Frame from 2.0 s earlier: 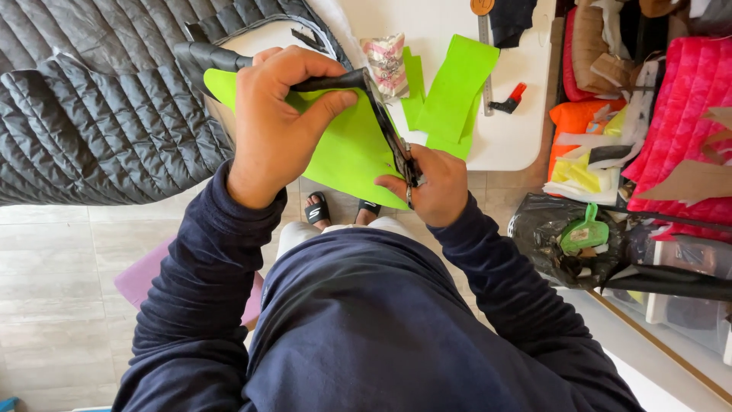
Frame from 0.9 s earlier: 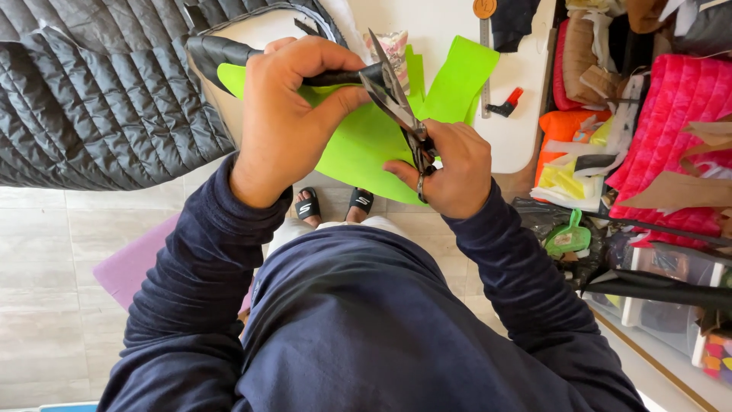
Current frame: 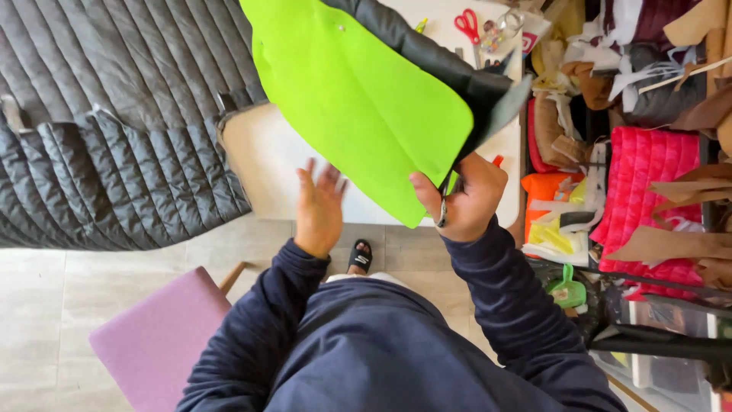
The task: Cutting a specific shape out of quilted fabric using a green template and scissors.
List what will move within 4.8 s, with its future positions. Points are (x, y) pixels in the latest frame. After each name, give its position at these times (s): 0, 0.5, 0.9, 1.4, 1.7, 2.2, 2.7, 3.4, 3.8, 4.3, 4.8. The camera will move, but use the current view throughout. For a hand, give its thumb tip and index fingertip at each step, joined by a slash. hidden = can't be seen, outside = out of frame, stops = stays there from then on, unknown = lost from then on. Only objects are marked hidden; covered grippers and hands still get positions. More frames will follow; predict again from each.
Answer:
large metal scissors with black handles: (467, 154) (545, 148) (550, 145) (514, 147) (470, 162) (476, 167) (454, 184) (448, 200) (447, 203) (435, 206) (449, 208)
large rounded green template: (360, 103) (352, 31) outside (303, 17) (270, 15) (239, 33) (242, 45) (235, 80) (230, 91) (233, 106) (240, 104)
rounded dark quilted fabric piece: (406, 51) (530, 18) outside outside outside outside (400, 36) (404, 73) (403, 84) (400, 88) (411, 84)
pale-headed pin: (341, 27) outside outside outside outside outside outside (371, 76) (377, 100) (371, 106) (394, 148)
red-headed pin: hidden hidden (440, 172) (401, 169) (359, 173) (340, 189) (322, 197) (315, 219) (312, 228) (310, 239) (313, 252)
left hand: (296, 169)/(313, 158) (304, 113)/(277, 72) (288, 105)/(257, 56) (259, 116)/(211, 40) (187, 92)/(137, 2) (208, 117)/(46, 47) (136, 102)/(84, 22) (146, 134)/(76, 64) (147, 151)/(71, 81) (147, 158)/(80, 91) (167, 169)/(84, 98)
right hand: (415, 177)/(441, 171) (436, 172)/(464, 149) (461, 182)/(497, 128) (482, 166)/(471, 168) (443, 188)/(453, 175) (446, 195)/(448, 185) (437, 214)/(441, 199) (430, 234)/(448, 225) (428, 241)/(448, 226) (427, 233)/(436, 225) (438, 261)/(444, 233)

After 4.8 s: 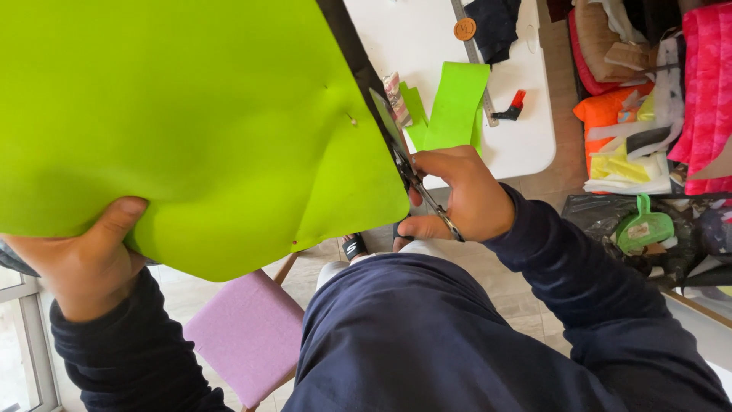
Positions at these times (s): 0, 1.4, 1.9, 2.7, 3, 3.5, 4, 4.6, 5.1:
large metal scissors with black handles: (408, 172) (391, 152) (391, 136) (394, 133) (394, 135) (399, 146) (397, 134) (402, 147) (391, 141)
large rounded green template: (183, 120) (192, 111) (211, 127) (218, 141) (212, 146) (201, 164) (210, 170) (224, 193) (215, 194)
rounded dark quilted fabric piece: (349, 48) (338, 14) (318, 7) (327, 20) (320, 31) (316, 46) (298, 48) (289, 74) (273, 76)
quilted fabric trimming strip: hidden hidden hidden hidden hidden (373, 32) (392, 55) (400, 90) (388, 86)
pale-headed pin: (352, 120) (364, 140) (374, 159) (375, 171) (371, 178) (358, 199) (361, 202) (356, 214) (346, 217)
grey-headed pin: hidden (54, 5) (128, 37) (167, 49) (166, 58) (188, 68) (217, 75) (259, 101) (254, 103)
red-headed pin: (294, 241) (294, 237) (297, 246) (292, 256) (285, 264) (263, 282) (262, 281) (253, 289) (248, 293)
left hand: (135, 195)/(37, 155) (162, 188)/(79, 148) (179, 192)/(117, 149) (182, 200)/(126, 155) (177, 207)/(110, 155) (152, 212)/(111, 176) (161, 212)/(113, 168) (170, 222)/(145, 187) (165, 226)/(143, 196)
right hand: (401, 230)/(413, 198) (368, 189)/(385, 174) (366, 191)/(393, 162) (368, 192)/(389, 158) (372, 183)/(390, 154) (389, 205)/(389, 159) (388, 181)/(399, 155) (396, 195)/(411, 170) (393, 180)/(400, 159)

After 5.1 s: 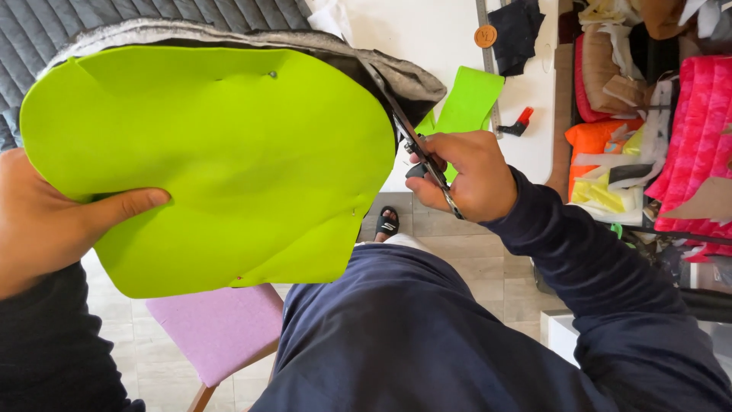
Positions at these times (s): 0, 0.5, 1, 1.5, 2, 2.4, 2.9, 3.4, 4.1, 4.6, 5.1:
large metal scissors with black handles: (413, 140) (407, 157) (402, 163) (396, 166) (390, 150) (390, 65) (388, 59) (427, 118) (355, 147) stops
large rounded green template: (215, 167) (197, 184) (213, 196) (202, 195) (188, 183) (200, 89) (217, 90) (197, 67) (187, 82) (253, 110) (262, 127)
rounded dark quilted fabric piece: (297, 49) (225, 75) (223, 92) (212, 95) (209, 81) (200, 89) (217, 90) (197, 67) (187, 82) (253, 110) (243, 79)
quilted fabric trimming strip: (406, 80) (382, 91) (390, 114) (395, 119) (378, 101) outside (381, 33) (362, 101) stops
pale-headed pin: (351, 211) (334, 221) (336, 240) hidden hidden hidden hidden hidden hidden hidden hidden
grey-headed pin: (272, 74) (268, 102) (293, 121) (290, 123) (286, 110) outside (319, 23) hidden hidden hidden hidden
red-headed pin: (239, 277) (215, 279) (209, 292) (200, 287) (188, 278) (179, 205) (187, 205) hidden hidden hidden hidden
left hand: (156, 195)/(134, 157) (135, 197)/(107, 135) (147, 210)/(132, 180) (136, 208)/(131, 166) (124, 195)/(113, 148) (137, 84)/(137, 26) (157, 93)/(163, 56) (152, 103)/(138, 66) (175, 118)/(144, 108) (218, 146)/(204, 126) (217, 126)/(220, 105)
right hand: (408, 180)/(419, 159) (409, 192)/(419, 169) (396, 197)/(405, 161) (398, 202)/(393, 161) (392, 182)/(403, 158) (393, 106)/(409, 101) (388, 101)/(406, 93) (417, 146)/(428, 131) (367, 169)/(364, 152) (322, 55)/(318, 62) (293, 91)/(300, 89)

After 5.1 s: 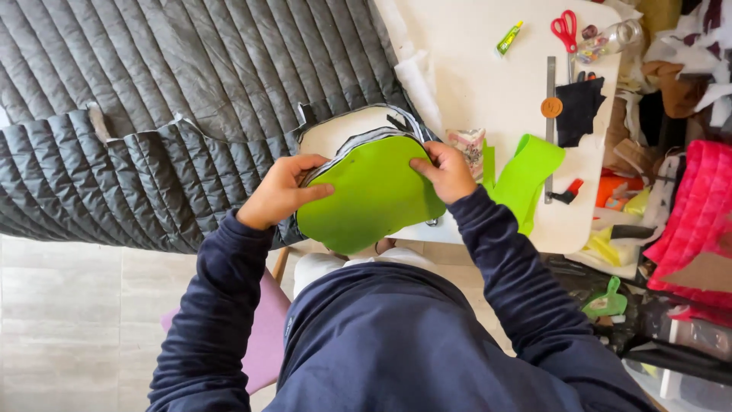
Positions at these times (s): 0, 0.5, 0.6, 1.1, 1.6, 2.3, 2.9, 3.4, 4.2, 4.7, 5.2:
large rounded green template: (372, 192) (390, 205) (395, 218) (396, 194) (377, 177) (359, 193) (356, 193) (374, 193) (353, 165) (389, 175) (409, 186)
rounded dark quilted fabric piece: (360, 143) (377, 183) (384, 187) (360, 162) (311, 138) (343, 162) (370, 147) (365, 158) (328, 91) (377, 139) (390, 150)
left hand: (332, 190)/(336, 168) (374, 218)/(373, 212) (376, 229)/(376, 224) (351, 213)/(349, 197) (312, 205)/(304, 182) (280, 234)/(236, 179) (347, 192)/(351, 170) (339, 202)/(345, 185) (303, 215)/(287, 207) (325, 213)/(299, 182) (363, 193)/(364, 164)
right hand: (405, 159)/(410, 157) (390, 192)/(389, 191) (395, 202)/(395, 200) (488, 144)/(493, 146) (469, 140)/(469, 140) (401, 174)/(396, 161) (380, 174)/(377, 169) (453, 127)/(456, 129) (443, 133)/(458, 118) (429, 167)/(441, 143) (425, 149)/(436, 131)

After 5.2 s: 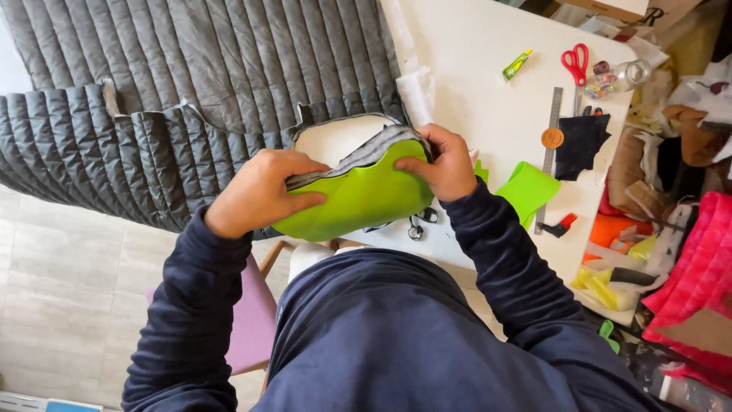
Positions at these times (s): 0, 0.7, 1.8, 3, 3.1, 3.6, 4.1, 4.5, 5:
large rounded green template: (360, 197) (341, 221) (327, 193) (475, 80) (467, 92) (450, 107) stops
rounded dark quilted fabric piece: (357, 160) (370, 171) (311, 156) (282, 192) (287, 192) (316, 210) (319, 185) (329, 185) (333, 192)
left hand: (322, 198)/(327, 170) (342, 218)/(350, 195) (312, 208)/(308, 195) (253, 205)/(258, 178) (252, 203)/(258, 178) (275, 219)/(287, 186) (248, 174)/(245, 155) (246, 146)/(254, 147) (263, 153)/(261, 156)
right hand: (394, 165)/(408, 148) (366, 195)/(367, 194) (371, 175)/(374, 141) (524, 107)/(529, 110) (511, 111)/(534, 110) (360, 189)/(358, 171) (384, 144)/(388, 149) (403, 146)/(405, 163) (405, 152)/(406, 168)

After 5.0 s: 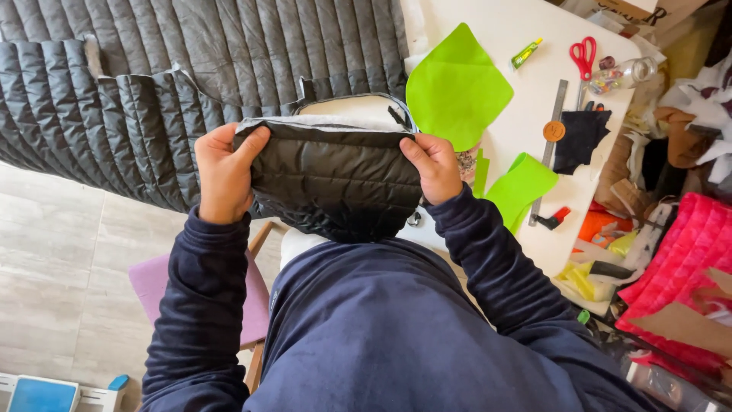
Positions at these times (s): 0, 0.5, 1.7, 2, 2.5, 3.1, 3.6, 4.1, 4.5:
large metal scissors with black handles: (414, 215) (414, 215) (414, 215) (414, 215) (405, 195) (402, 191) (374, 166) (365, 163) (364, 162)
rounded dark quilted fabric piece: (334, 176) (319, 147) (320, 161) (310, 158) (295, 160) stops
left hand: (263, 131)/(260, 134) (243, 96)/(246, 105) (304, 209)/(300, 217) (276, 208)/(272, 213) (245, 200)/(224, 201) (279, 209)/(269, 213) (268, 209)/(260, 206) stops
right hand: (410, 139)/(410, 156) (369, 179)/(373, 169) (415, 227)/(418, 197) (422, 229)/(422, 201) (420, 228)/(427, 202) (417, 221)/(423, 206) (368, 203)/(386, 184) (362, 191)/(375, 180) (364, 190)/(377, 182)

